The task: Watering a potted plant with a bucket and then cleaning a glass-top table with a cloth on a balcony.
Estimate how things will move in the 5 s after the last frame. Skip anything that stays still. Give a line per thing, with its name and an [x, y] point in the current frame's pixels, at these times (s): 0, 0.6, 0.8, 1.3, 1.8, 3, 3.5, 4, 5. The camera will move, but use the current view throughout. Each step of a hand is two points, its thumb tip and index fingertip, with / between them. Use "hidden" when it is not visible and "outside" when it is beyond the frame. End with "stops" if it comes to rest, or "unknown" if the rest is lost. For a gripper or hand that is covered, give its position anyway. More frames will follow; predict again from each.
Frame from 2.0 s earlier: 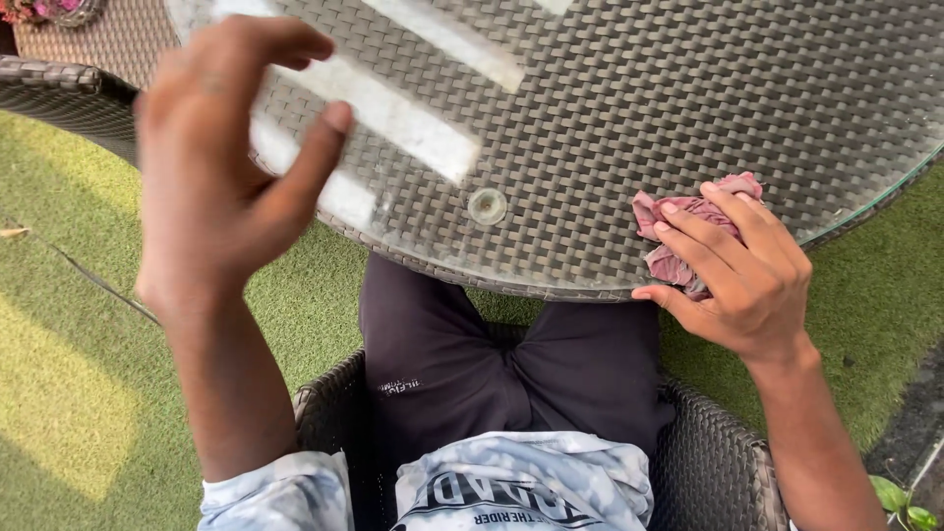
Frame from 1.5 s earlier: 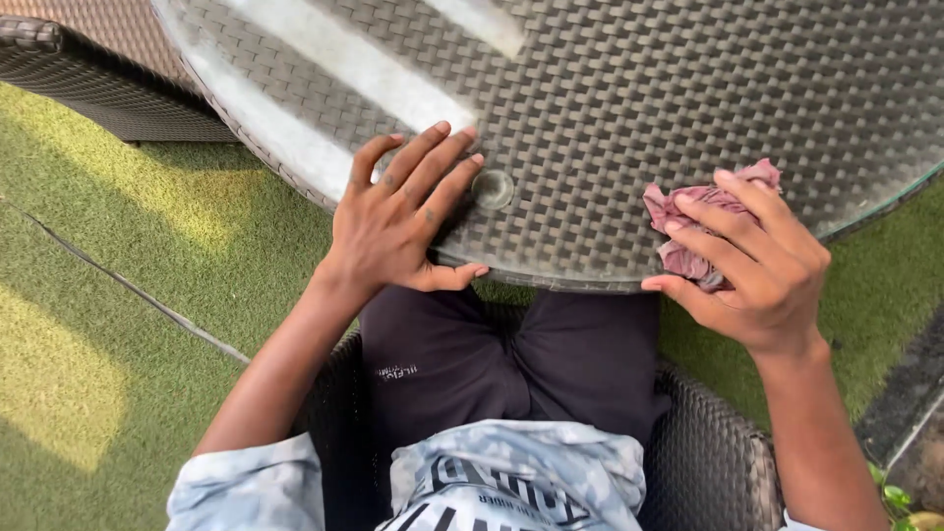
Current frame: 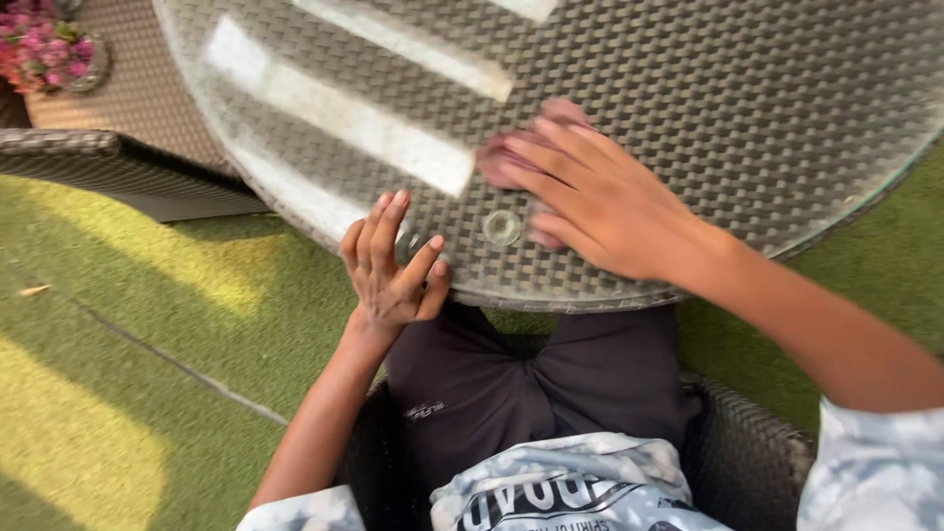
pink and grey patterned cloth: [534, 162] [909, 11] outside [611, 201] outside [722, 56] hidden hidden hidden
left hand: [441, 258]/[436, 234] [446, 253]/[444, 221] [440, 251]/[440, 219] [431, 254]/[431, 217] [429, 252]/[431, 227] [412, 242]/[401, 227] [407, 258]/[393, 238] [404, 263]/[390, 240] [408, 270]/[395, 250]
right hand: [538, 223]/[511, 160] [915, 41]/outside [734, 30]/outside [597, 256]/[588, 194] [757, 8]/outside [688, 89]/[700, 50] unknown

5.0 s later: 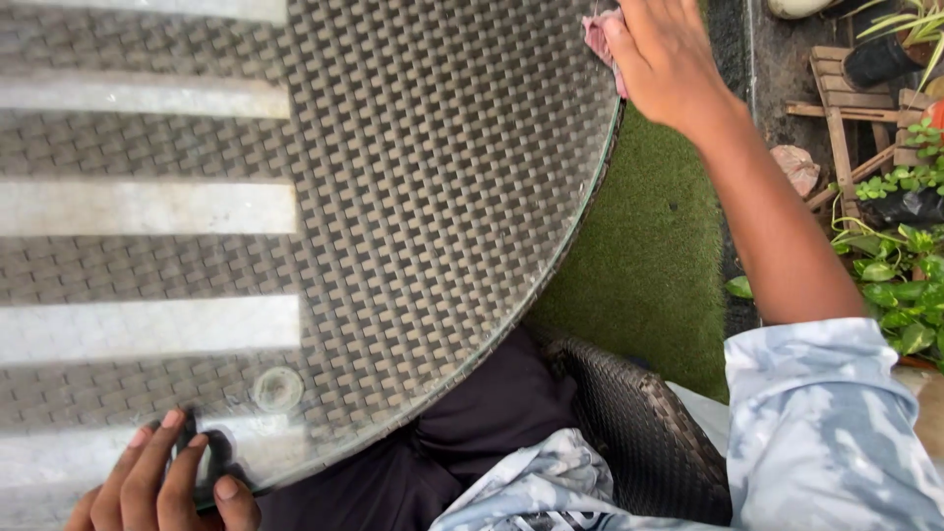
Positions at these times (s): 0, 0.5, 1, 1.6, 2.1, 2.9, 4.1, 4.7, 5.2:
pink and grey patterned cloth: hidden outside [559, 9] [511, 87] [350, 322] [349, 340] [345, 364] [364, 352] [345, 325]
left hand: [218, 464]/[192, 447] [221, 469]/[199, 443] [211, 462]/[199, 427] [211, 465]/[202, 426] [213, 456]/[193, 426] [219, 457]/[198, 426] [363, 414]/[291, 347] [355, 408]/[283, 344] [417, 392]/[339, 325]

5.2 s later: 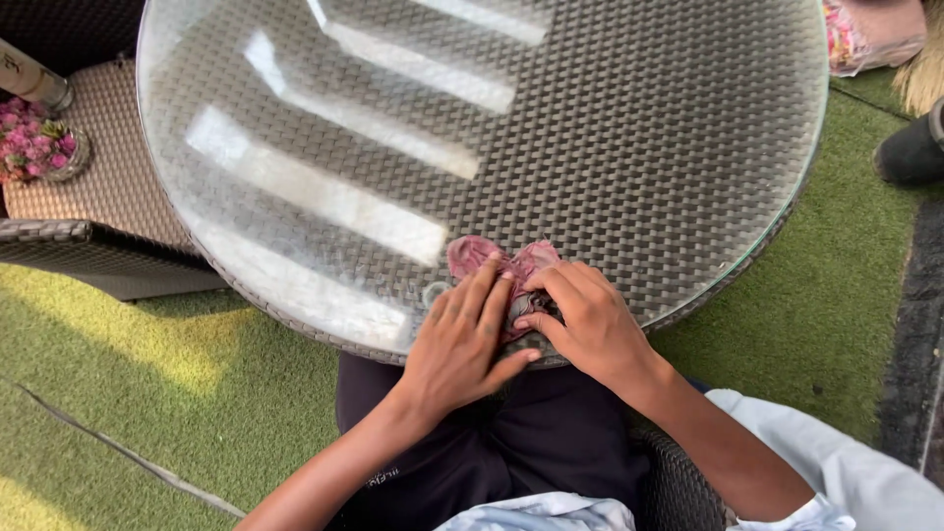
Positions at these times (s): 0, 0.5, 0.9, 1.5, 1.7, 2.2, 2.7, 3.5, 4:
pink and grey patterned cloth: [509, 277] [520, 290] [510, 193] [537, 188] [562, 218] [486, 238] [498, 255] [494, 229] [509, 236]
left hand: [532, 353]/[505, 276] [485, 297]/[473, 285] [365, 191]/[380, 195] [351, 192]/[343, 196] [388, 219]/[394, 228] [458, 248]/[468, 233] [472, 277]/[448, 171] [358, 233]/[346, 188] [312, 233]/[304, 177]
right hand: [528, 319]/[533, 285] [572, 290]/[574, 281] [660, 177]/[661, 175] [732, 143]/[727, 131] [735, 151]/[739, 148] [549, 214]/[547, 197] [517, 301]/[489, 244] [618, 209]/[651, 147] [694, 194]/[710, 152]

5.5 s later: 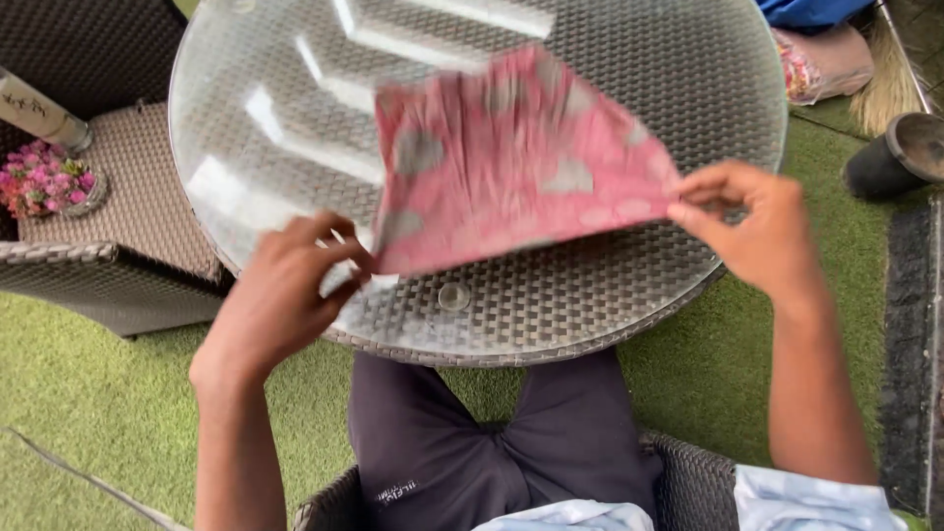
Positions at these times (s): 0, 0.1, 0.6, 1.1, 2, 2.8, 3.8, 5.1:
pink and grey patterned cloth: [509, 170] [508, 233] [509, 220] [485, 143] [480, 130] [622, 252] [683, 130] [495, 285]
left hand: [362, 279]/[365, 256] [389, 322]/[391, 290] [489, 281]/[440, 196] [470, 203]/[431, 109] [473, 216]/[457, 118] [631, 324]/[636, 230] [664, 168]/[690, 83] [500, 363]/[450, 266]
right hand: [681, 206]/[686, 191] [674, 233]/[677, 213] [552, 277]/[555, 191] [512, 212]/[503, 105] [497, 190]/[488, 117] [656, 289]/[697, 222] [693, 156]/[709, 82] [534, 368]/[476, 268]

